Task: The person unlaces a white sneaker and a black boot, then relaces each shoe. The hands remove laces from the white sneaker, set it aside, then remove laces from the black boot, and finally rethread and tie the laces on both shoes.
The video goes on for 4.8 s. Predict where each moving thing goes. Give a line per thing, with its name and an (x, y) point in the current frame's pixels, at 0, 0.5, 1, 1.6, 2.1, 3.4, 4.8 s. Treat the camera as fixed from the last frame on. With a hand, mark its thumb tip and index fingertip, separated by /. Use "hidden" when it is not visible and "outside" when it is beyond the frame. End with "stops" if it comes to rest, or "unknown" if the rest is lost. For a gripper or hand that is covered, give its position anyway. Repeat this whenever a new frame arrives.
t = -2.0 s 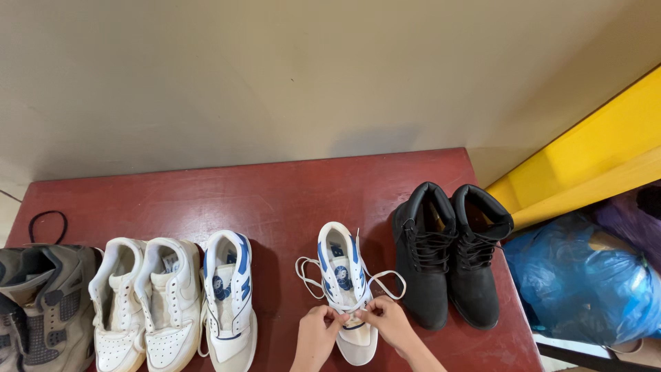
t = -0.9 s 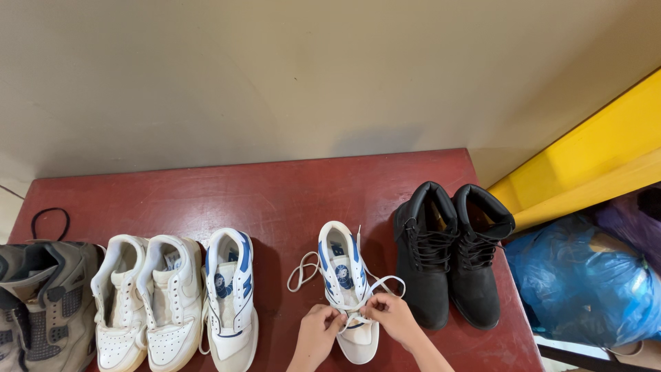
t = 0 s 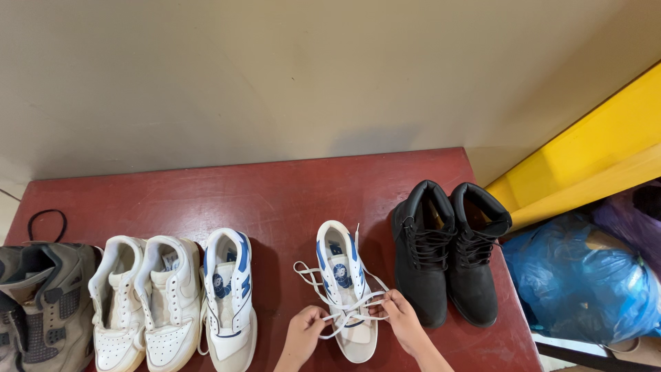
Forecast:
left hand: (324, 319)/(316, 326) (341, 322)/(333, 317) (333, 330)/(325, 318) (322, 318)/(315, 318) (342, 316)/(336, 314) (338, 316)/(331, 316) (336, 316)/(329, 316)
right hand: (384, 300)/(380, 302) (363, 312)/(370, 309) (375, 311)/(372, 298) (384, 300)/(386, 306) (365, 308)/(375, 280) (371, 309)/(372, 308) (364, 292)/(366, 288)

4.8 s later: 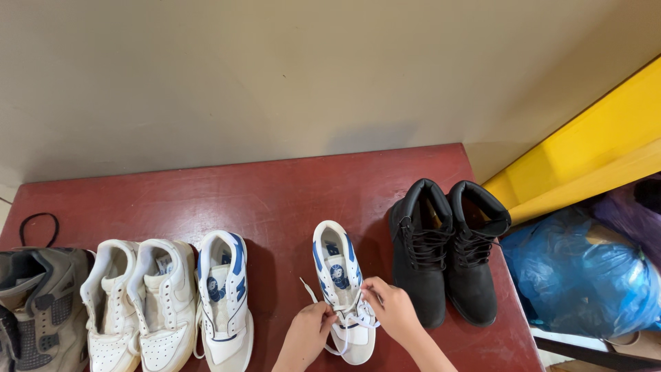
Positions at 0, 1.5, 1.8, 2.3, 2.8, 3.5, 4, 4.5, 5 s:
left hand: (335, 317)/(328, 317) (321, 318)/(317, 314) (337, 317)/(329, 319) (330, 319)/(322, 308) (323, 322)/(321, 324) (334, 317)/(331, 319) (341, 316)/(335, 317) (337, 317)/(335, 315) (322, 307)/(324, 313)
right hand: (363, 292)/(365, 289) (382, 311)/(379, 307) (368, 314)/(371, 312) (369, 316)/(366, 304) (378, 309)/(365, 305) (371, 310)/(364, 307) (361, 314)/(367, 309) (366, 311)/(372, 311) (372, 313)/(372, 307)

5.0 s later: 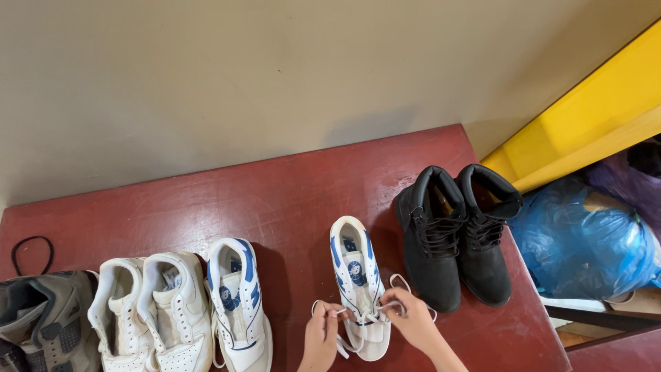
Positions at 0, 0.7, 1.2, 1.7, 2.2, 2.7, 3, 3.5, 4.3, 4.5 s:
left hand: (335, 309)/(337, 315) (347, 313)/(343, 308) (360, 324)/(357, 315) (360, 327)/(357, 320) (368, 334)/(364, 310) (358, 344)/(361, 330) (362, 322)/(352, 322) (350, 330)/(345, 325) (350, 325)/(344, 326) (330, 328)/(323, 328)
right hand: (385, 309)/(384, 303) (383, 284)/(378, 270) (371, 324)/(369, 317) (374, 330)/(369, 312) (377, 325)/(379, 318) (375, 311)/(384, 316) (375, 317)/(383, 321) (378, 316)/(380, 312) (385, 314)/(387, 316) (399, 307)/(400, 311)

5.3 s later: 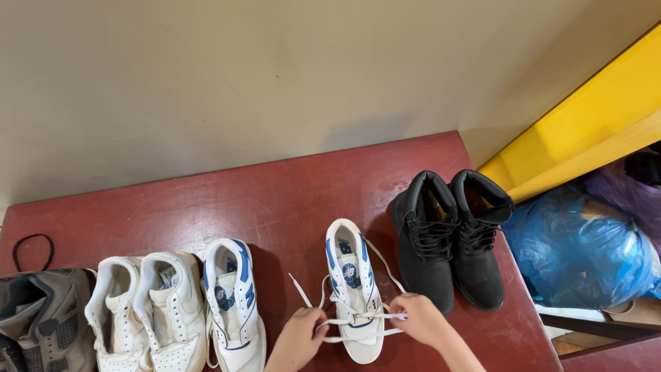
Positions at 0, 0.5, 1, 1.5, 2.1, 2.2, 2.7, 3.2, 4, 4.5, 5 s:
white shoelace: (359, 319) (360, 318) (360, 316) (360, 318) (360, 320) (359, 320) (351, 329) (355, 323) (346, 326) (356, 325) (355, 326)
left hand: (327, 326)/(322, 323) (324, 324)/(317, 325) (345, 322)/(340, 325) (348, 325)/(339, 319) (318, 328)/(312, 322) (336, 327)/(326, 316) (325, 326)/(318, 328) (340, 326)/(333, 326) (335, 329)/(315, 312) (343, 329)/(335, 328) (327, 335)/(317, 322)
right hand: (393, 319)/(393, 312) (400, 314)/(406, 316) (382, 317)/(384, 313) (385, 331)/(383, 312) (399, 315)/(401, 300) (382, 323)/(384, 309) (394, 312)/(401, 308) (370, 323)/(379, 319) (358, 329)/(360, 324) (377, 326)/(381, 323) (396, 319)/(393, 310)

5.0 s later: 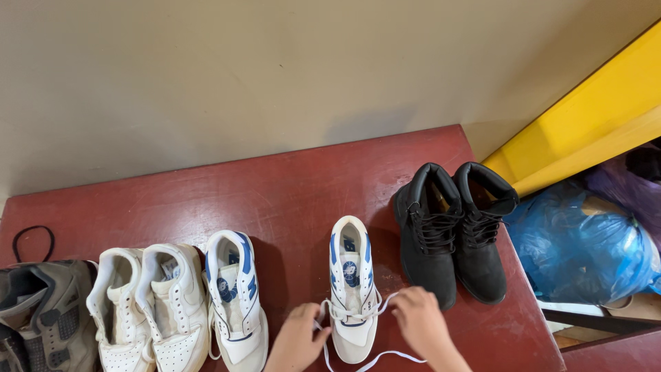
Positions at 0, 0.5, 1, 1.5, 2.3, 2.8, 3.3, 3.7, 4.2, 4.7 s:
left hand: (328, 329)/(318, 315) (343, 327)/(340, 315) (305, 322)/(301, 323) (339, 325)/(336, 323) (347, 325)/(341, 325) (349, 328)/(342, 315) (350, 322)/(347, 322) (355, 323)/(344, 323) (347, 324)/(344, 324) (346, 322)/(342, 324)
right hand: (396, 312)/(392, 303) (367, 324)/(369, 316) (411, 303)/(409, 305) (375, 318)/(379, 318) (375, 320)/(381, 319) (370, 321)/(383, 321) (375, 313)/(378, 322) (377, 322)/(383, 323) (373, 323)/(372, 302) (357, 328)/(362, 315)

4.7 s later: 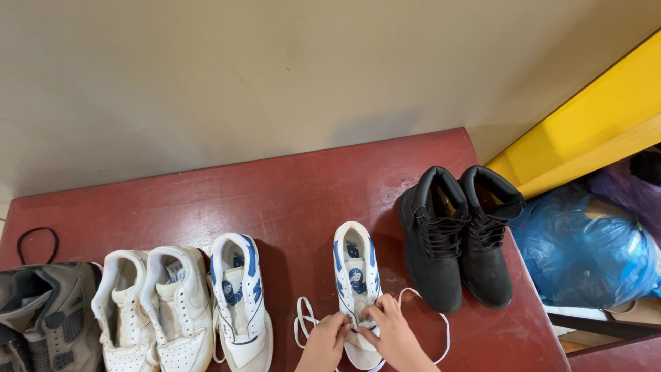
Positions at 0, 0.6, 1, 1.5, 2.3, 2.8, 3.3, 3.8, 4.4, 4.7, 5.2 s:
white shoelace: (359, 333) (356, 332) (353, 332) (352, 321) (341, 301) (310, 311) (307, 332) (298, 338) (340, 329) (322, 321) (305, 297)
left hand: (349, 326)/(345, 328) (344, 329)/(342, 331) (342, 315)/(346, 318) (363, 327)/(351, 302) (303, 298)/(320, 303) (291, 300)/(289, 279) (287, 306)/(289, 286) (284, 307)/(287, 289) (351, 337)/(336, 302) (323, 316)/(322, 293) (310, 302)/(298, 293)
right hand: (360, 331)/(365, 319) (361, 333)/(361, 321) (364, 327)/(359, 307) (353, 310)/(349, 308) (384, 298)/(397, 275) (342, 333)/(335, 313) (348, 371)/(342, 371) (355, 366)/(344, 366) (347, 308)/(335, 299) (349, 318)/(346, 296) (356, 307)/(380, 266)

